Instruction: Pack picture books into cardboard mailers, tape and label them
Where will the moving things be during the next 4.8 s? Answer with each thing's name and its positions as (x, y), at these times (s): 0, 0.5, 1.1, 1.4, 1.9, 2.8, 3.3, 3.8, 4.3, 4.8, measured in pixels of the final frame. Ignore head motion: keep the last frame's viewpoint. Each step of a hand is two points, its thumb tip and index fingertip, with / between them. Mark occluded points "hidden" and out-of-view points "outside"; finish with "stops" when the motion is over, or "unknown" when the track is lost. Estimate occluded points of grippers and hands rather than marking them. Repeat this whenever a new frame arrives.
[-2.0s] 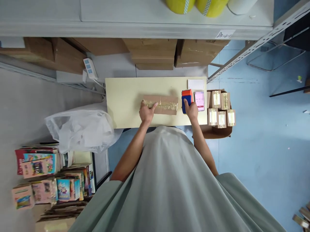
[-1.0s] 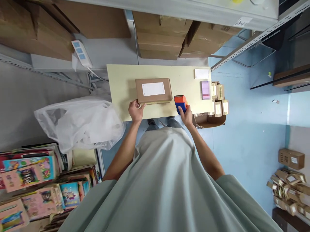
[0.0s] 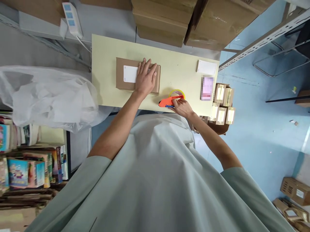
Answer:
small brown cardboard mailer box: (138, 75) (138, 75) (138, 74) (139, 77) (137, 82) (132, 85) (133, 90) (134, 90) (130, 89) (127, 86)
orange and blue tape dispenser: (172, 100) (170, 95) (172, 93) (171, 94) (160, 102) (169, 85) (156, 102) (169, 76) (167, 78) (157, 97)
left hand: (160, 73)/(159, 66) (159, 71)/(157, 65) (159, 72)/(159, 64) (158, 77)/(161, 68) (156, 88)/(161, 85) (139, 62)/(133, 56) (151, 84)/(153, 77) (153, 85)/(154, 78) (142, 67)/(136, 63) (151, 84)/(150, 80)
right hand: (168, 107)/(172, 102) (166, 102)/(170, 95) (167, 99)/(172, 93) (165, 101)/(170, 95) (160, 106)/(159, 106) (171, 89)/(168, 86) (156, 106)/(153, 107) (172, 80)/(170, 77) (169, 82)/(166, 79) (160, 100)/(155, 100)

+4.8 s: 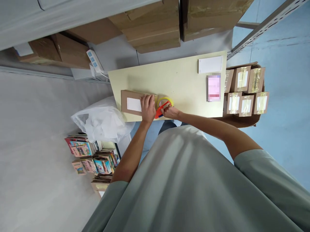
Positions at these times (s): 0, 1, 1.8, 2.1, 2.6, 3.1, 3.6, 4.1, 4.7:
small brown cardboard mailer box: (139, 104) (141, 105) (139, 105) (141, 107) (141, 107) (141, 107) (141, 108) (141, 99) (145, 100)
orange and blue tape dispenser: (164, 107) (171, 86) (159, 88) (112, 36) outside outside stops
left hand: (154, 101)/(154, 95) (160, 109)/(159, 102) (153, 104)/(149, 93) (105, 70)/(93, 44) outside (120, 87)/(121, 82) (129, 89)/(132, 90) (128, 97)/(130, 96) (135, 98)/(132, 100)
right hand: (166, 110)/(163, 110) (170, 92)/(169, 87) (151, 91)/(162, 87) (105, 51)/(124, 35) outside (147, 86)/(157, 81) (161, 104)/(165, 105) (162, 100)/(165, 99) (158, 97)/(167, 98)

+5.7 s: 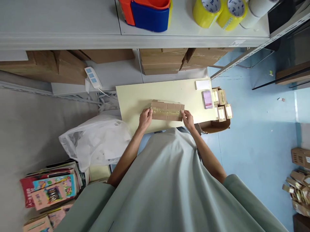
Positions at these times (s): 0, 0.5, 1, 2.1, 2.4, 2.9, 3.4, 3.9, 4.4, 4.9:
small brown cardboard mailer box: (167, 111) (185, 103) (183, 99) (185, 95) (185, 96) (183, 96) (180, 97) (184, 96) stops
left hand: (152, 108)/(153, 113) (173, 106)/(170, 106) (172, 98)/(167, 102) (176, 99)/(170, 99) (180, 102)/(171, 100) (188, 107)/(174, 102) (173, 107)/(165, 104) (191, 91)/(183, 86) (192, 90)/(192, 85) (192, 90)/(194, 87)
right hand: (182, 111)/(179, 113) (200, 100)/(194, 101) (201, 94)/(193, 97) (202, 95)/(195, 93) (202, 95)/(195, 92) (200, 101)/(194, 96) (196, 106)/(192, 100) (204, 90)/(202, 87) (205, 85)/(203, 85) (204, 85)/(202, 85)

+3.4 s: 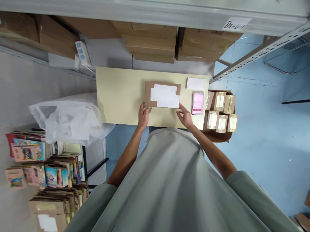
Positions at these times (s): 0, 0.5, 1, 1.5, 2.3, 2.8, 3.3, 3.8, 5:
white adhesive label: (196, 84) (196, 84) (196, 84) (195, 83) (199, 81) (201, 80) (197, 72) (186, 77) (175, 71)
left hand: (148, 105)/(145, 100) (166, 91)/(161, 83) (184, 89)/(186, 82) (184, 89)/(187, 86) (191, 79)/(191, 80) (190, 79)/(190, 80) (191, 69)/(187, 74) (180, 72)/(178, 76) (166, 66)/(160, 75)
right hand: (176, 111)/(176, 102) (195, 93)/(195, 88) (202, 86)/(202, 86) (201, 87)/(200, 86) (204, 82)/(201, 86) (208, 81)/(204, 85) (193, 75)/(188, 78) (189, 75)/(188, 82) (186, 77)/(186, 83)

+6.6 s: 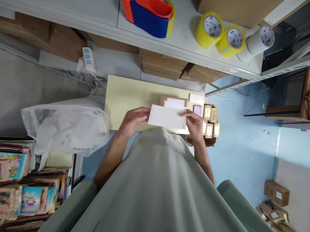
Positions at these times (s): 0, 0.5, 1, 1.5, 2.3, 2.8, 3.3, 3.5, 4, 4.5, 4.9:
white adhesive label: (168, 117) (165, 117) (166, 115) (160, 113) (150, 115) (145, 104) (150, 103) (146, 104) (159, 107) (175, 107) (176, 107)
white label backing paper: hidden hidden hidden hidden hidden (130, 108) (66, 77) hidden hidden hidden hidden
left hand: (149, 115)/(153, 114) (146, 123)/(144, 125) (152, 122)/(148, 123) (160, 123)/(159, 125) (148, 121)/(148, 122) (119, 108)/(120, 108) (54, 80)/(55, 78) unknown
right hand: (182, 115)/(179, 117) (181, 114)/(178, 116) (184, 112)/(178, 114) (162, 123)/(160, 123) (157, 120)/(154, 122) (157, 111)/(157, 114) (153, 106)/(155, 111) (153, 107)/(154, 111) (164, 111)/(164, 113) (170, 118)/(170, 120) (188, 111)/(187, 114)

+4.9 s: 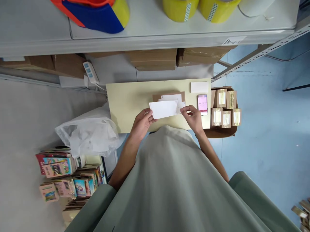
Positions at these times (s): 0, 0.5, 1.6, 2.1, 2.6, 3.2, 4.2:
white adhesive label: (164, 109) (168, 111) (170, 105) stops
left hand: (154, 110)/(152, 111) (157, 112)/(156, 113) (162, 104)/(161, 107) stops
right hand: (181, 109)/(181, 112) (181, 110)/(181, 112) (180, 104)/(181, 107) (181, 103)/(181, 105) (182, 103)/(181, 104) (179, 103)/(180, 104) (166, 108)/(168, 107)

